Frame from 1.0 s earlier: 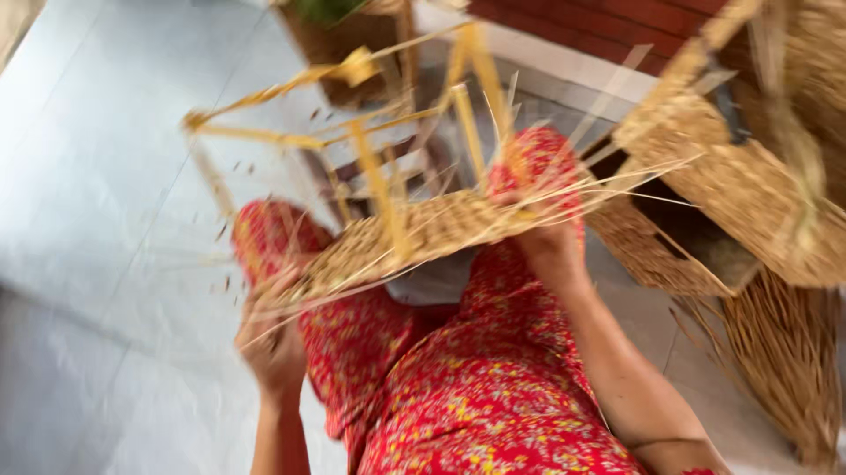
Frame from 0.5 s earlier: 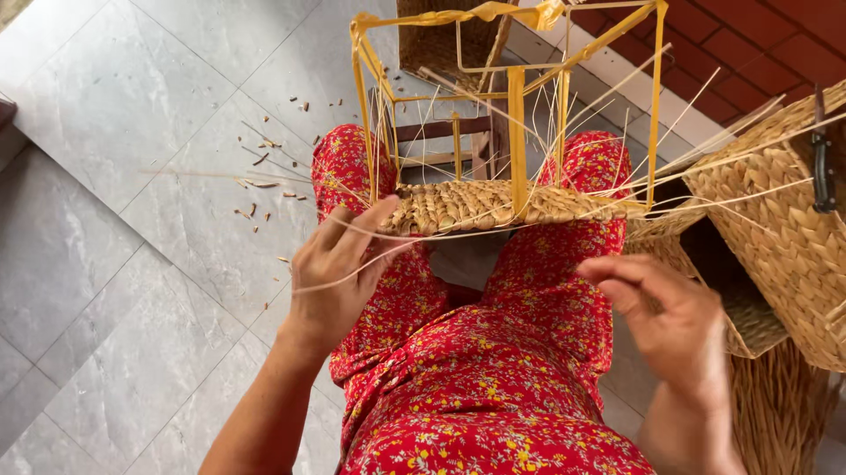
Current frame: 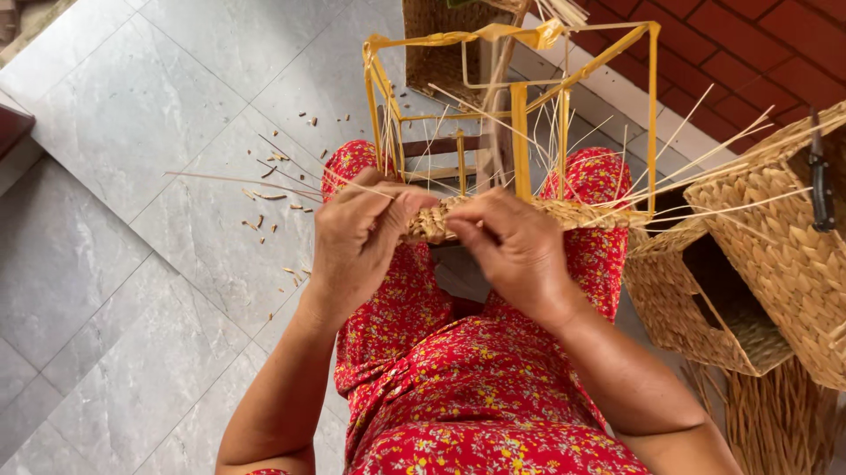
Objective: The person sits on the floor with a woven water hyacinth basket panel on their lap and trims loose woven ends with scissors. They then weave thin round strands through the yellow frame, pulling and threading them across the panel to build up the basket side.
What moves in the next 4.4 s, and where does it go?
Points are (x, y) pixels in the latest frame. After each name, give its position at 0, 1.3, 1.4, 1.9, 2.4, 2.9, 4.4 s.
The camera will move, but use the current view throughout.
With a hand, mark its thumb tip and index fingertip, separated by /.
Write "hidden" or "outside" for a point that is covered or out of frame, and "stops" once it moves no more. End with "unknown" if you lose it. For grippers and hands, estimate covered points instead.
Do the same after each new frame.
yellow basket frame with woven panel and loose strands: (521, 185) (517, 200) (515, 200) (502, 204) (499, 202) (524, 177) (531, 175)
left hand: (422, 196)/(430, 194) (443, 159)/(444, 161) (436, 130)/(431, 135) (429, 98)/(424, 104) (427, 93)/(429, 99) (428, 135)/(436, 122) (403, 77)/outside
right hand: (446, 222)/(450, 213) (549, 222)/(541, 215) (544, 217)/(534, 210) (519, 194)/(511, 194) (483, 144)/(483, 149) (454, 217)/(449, 181) (452, 209)/(456, 140)

